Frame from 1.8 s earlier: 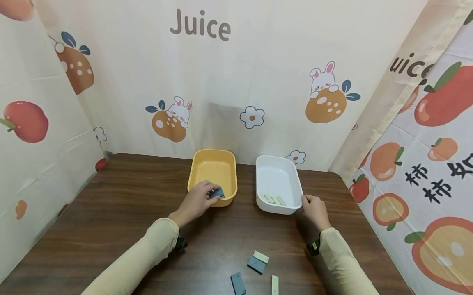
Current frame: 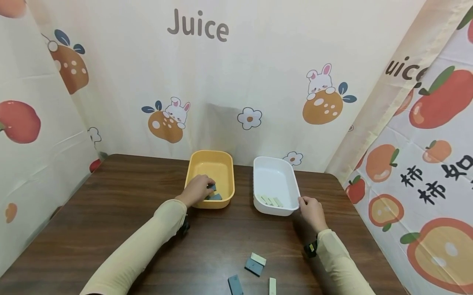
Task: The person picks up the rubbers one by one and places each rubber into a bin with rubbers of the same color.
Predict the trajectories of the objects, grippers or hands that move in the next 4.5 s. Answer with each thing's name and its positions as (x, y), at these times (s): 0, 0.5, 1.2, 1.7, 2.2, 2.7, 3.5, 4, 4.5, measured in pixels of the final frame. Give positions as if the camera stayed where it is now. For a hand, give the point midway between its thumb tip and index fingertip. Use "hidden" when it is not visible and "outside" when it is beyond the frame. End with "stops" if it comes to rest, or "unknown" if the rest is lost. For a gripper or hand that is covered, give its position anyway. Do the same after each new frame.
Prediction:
left hand: (214, 189) (215, 191) (217, 188) (209, 184) (199, 181) (188, 182) stops
right hand: (300, 202) (300, 201) (300, 201) (300, 201) (301, 201) (301, 201) (303, 202) (283, 217) (265, 238)

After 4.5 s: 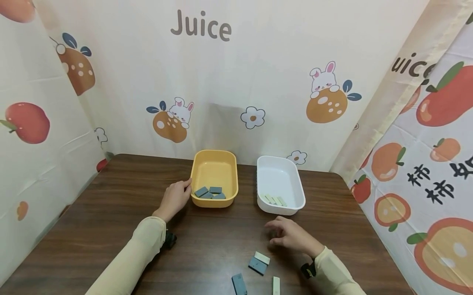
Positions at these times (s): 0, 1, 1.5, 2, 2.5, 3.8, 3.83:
pale green rubber: (262, 257) (262, 257) (261, 259) (260, 254) (262, 247) (283, 201) (283, 200)
right hand: (268, 237) (262, 260) (259, 264) (258, 260) (260, 251) (281, 201) (281, 201)

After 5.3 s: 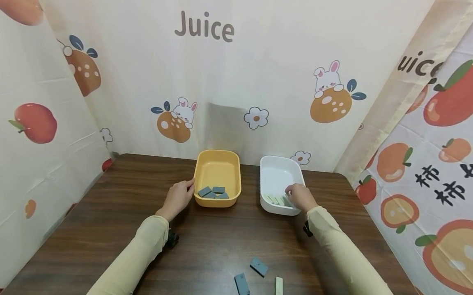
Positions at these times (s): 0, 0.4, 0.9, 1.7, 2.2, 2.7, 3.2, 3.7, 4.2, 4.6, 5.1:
left hand: (193, 183) (193, 183) (193, 183) (194, 183) (194, 182) (193, 183) (201, 188) (222, 209) (233, 235) (241, 259) (247, 286)
right hand: (289, 196) (288, 197) (287, 194) (305, 190) (310, 196) stops

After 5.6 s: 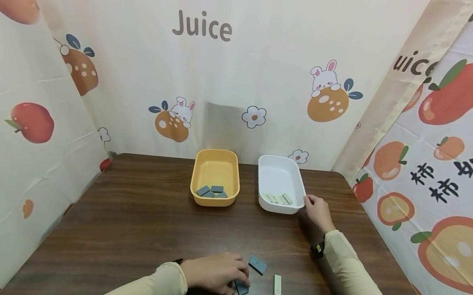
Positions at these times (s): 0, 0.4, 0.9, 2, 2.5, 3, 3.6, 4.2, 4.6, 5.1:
blue-gray rubber: (241, 285) (239, 288) (238, 284) (231, 239) (222, 215) (217, 196) (210, 182) (212, 178) stops
left hand: (244, 294) outside (241, 289) (235, 243) (226, 219) (220, 200) (213, 184) stops

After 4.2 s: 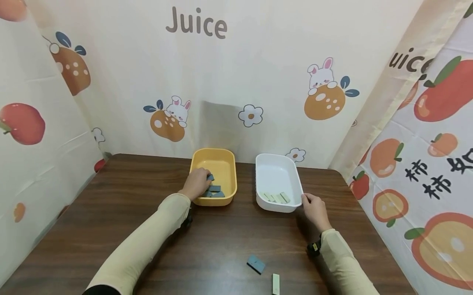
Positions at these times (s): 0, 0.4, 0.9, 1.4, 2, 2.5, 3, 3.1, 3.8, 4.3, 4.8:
left hand: (210, 181) (208, 182) (207, 183) (211, 176) (204, 176) (194, 179) (190, 183) stops
right hand: (304, 196) (304, 197) (304, 197) (303, 196) (304, 197) (304, 197) (305, 196) (307, 196) (298, 211) (278, 240) (268, 273)

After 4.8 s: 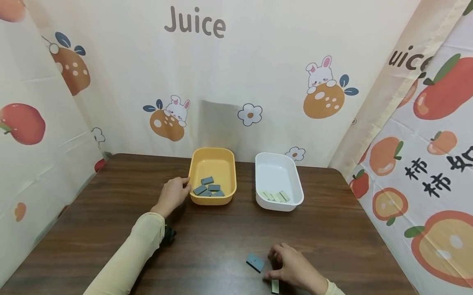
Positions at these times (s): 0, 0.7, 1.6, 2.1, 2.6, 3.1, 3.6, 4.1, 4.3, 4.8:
pale green rubber: (275, 284) (276, 284) (277, 267) (277, 254) (277, 242) (281, 229) (285, 214) (288, 198) (288, 194) (281, 189)
right hand: (267, 271) (269, 283) (272, 268) (272, 252) (274, 240) (278, 227) (282, 213) (286, 197) (286, 193) (280, 189)

